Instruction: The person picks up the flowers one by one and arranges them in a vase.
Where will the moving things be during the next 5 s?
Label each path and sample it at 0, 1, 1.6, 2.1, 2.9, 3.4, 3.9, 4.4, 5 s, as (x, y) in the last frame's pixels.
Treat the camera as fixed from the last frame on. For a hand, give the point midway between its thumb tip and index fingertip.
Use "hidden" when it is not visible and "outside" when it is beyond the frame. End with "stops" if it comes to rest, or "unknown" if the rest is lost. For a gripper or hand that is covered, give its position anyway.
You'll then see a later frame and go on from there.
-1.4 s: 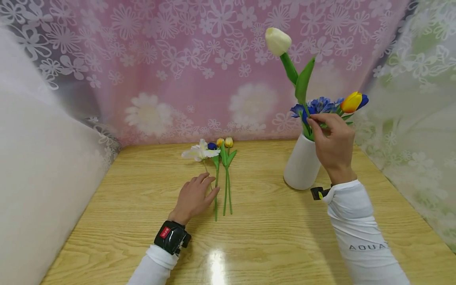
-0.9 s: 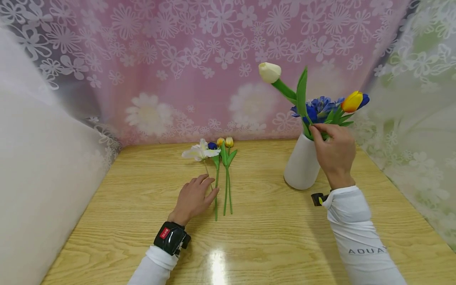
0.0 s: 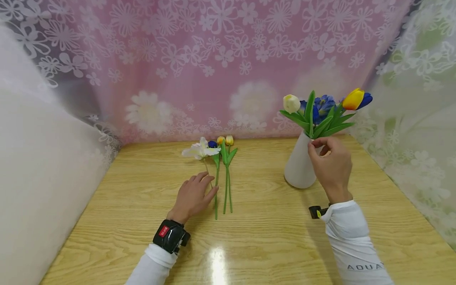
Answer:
cream-yellow tulip: (227, 166) (227, 166) (227, 167) (228, 168) (233, 149) (242, 125) (257, 107) (272, 90) (287, 94)
left hand: (219, 183) (210, 184) (208, 185) (204, 186) (206, 186) (210, 184) (213, 183) stops
right hand: (314, 144) (240, 178) (232, 185) (232, 179) (245, 167) (262, 150) (283, 131) (303, 114) (311, 117)

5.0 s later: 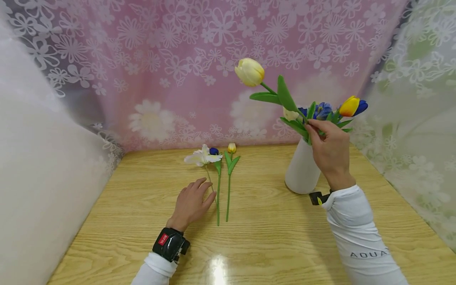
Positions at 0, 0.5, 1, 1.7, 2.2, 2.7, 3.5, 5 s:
cream-yellow tulip: (286, 101) (291, 111) (299, 116) (302, 121) stops
cream-yellow tulip: (230, 173) (230, 173) (230, 173) (230, 173) (230, 173) (230, 173) (229, 174) (247, 138)
left hand: (217, 189) (216, 189) (216, 189) (216, 190) (212, 190) (207, 191) (199, 193) (203, 181)
right hand: (309, 123) (314, 134) (320, 140) (295, 162) (261, 174) (238, 185) (231, 189) (270, 154)

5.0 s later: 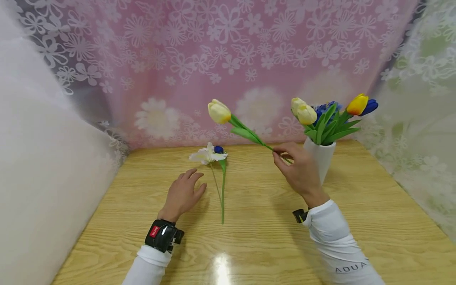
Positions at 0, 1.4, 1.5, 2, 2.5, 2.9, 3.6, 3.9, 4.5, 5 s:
cream-yellow tulip: (252, 137) (302, 112) (311, 108) (307, 119) (314, 117) (317, 109) stops
left hand: (208, 180) (210, 184) (210, 184) (209, 186) (211, 187) (211, 186) (208, 189) (203, 191) (199, 193) (198, 194)
right hand: (276, 153) (315, 131) (317, 132) (320, 142) (324, 144) (302, 159) (253, 180) (238, 187) (224, 191) (224, 190)

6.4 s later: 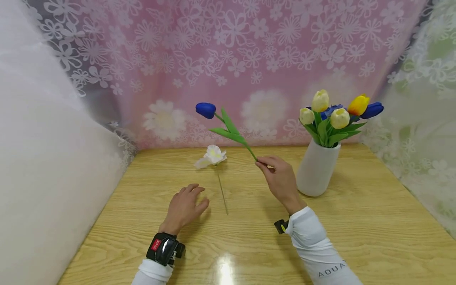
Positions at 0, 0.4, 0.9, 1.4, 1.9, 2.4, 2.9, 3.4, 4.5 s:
blue tulip: (241, 140) (267, 120) (289, 109) (312, 106) (311, 107) (318, 106) (330, 99) (327, 105) (344, 98)
right hand: (259, 162) (290, 139) (312, 126) (320, 125) (325, 127) (327, 129) (330, 125) (329, 129) (333, 122)

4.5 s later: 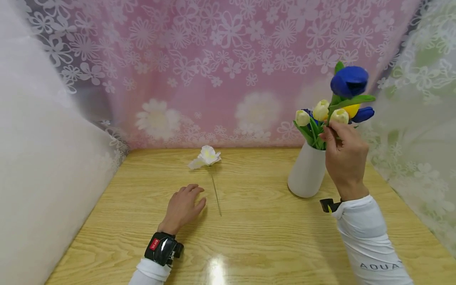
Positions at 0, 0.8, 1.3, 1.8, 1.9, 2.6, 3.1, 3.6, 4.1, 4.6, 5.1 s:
blue tulip: (338, 101) (334, 97) (339, 100) (341, 119) (339, 120) (314, 125) stops
white iris flower: (209, 164) (209, 164) (209, 164) (209, 164) (209, 164) (209, 164) (209, 164) (209, 164) (208, 164) (213, 162) (244, 134)
left hand: (208, 194) (208, 194) (208, 194) (208, 194) (209, 194) (208, 192) (204, 191) (195, 195) (188, 199) (192, 198) (201, 194)
right hand: (327, 125) (326, 129) (324, 132) (319, 140) (319, 142) (295, 165) (249, 181) (217, 186) (215, 179) (220, 180) (255, 157)

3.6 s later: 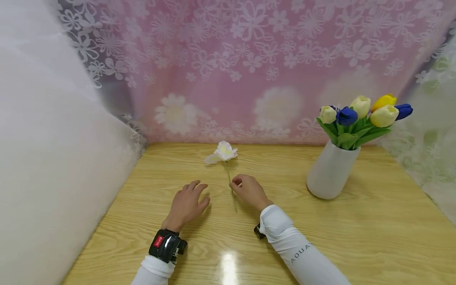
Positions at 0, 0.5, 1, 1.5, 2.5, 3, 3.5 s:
white iris flower: (225, 160) (224, 161) (229, 159) (264, 131) hidden hidden (381, 115)
left hand: (211, 191) (204, 195) (208, 194) (217, 191) (230, 186) stops
right hand: (233, 183) (232, 176) (236, 177) (274, 155) unknown

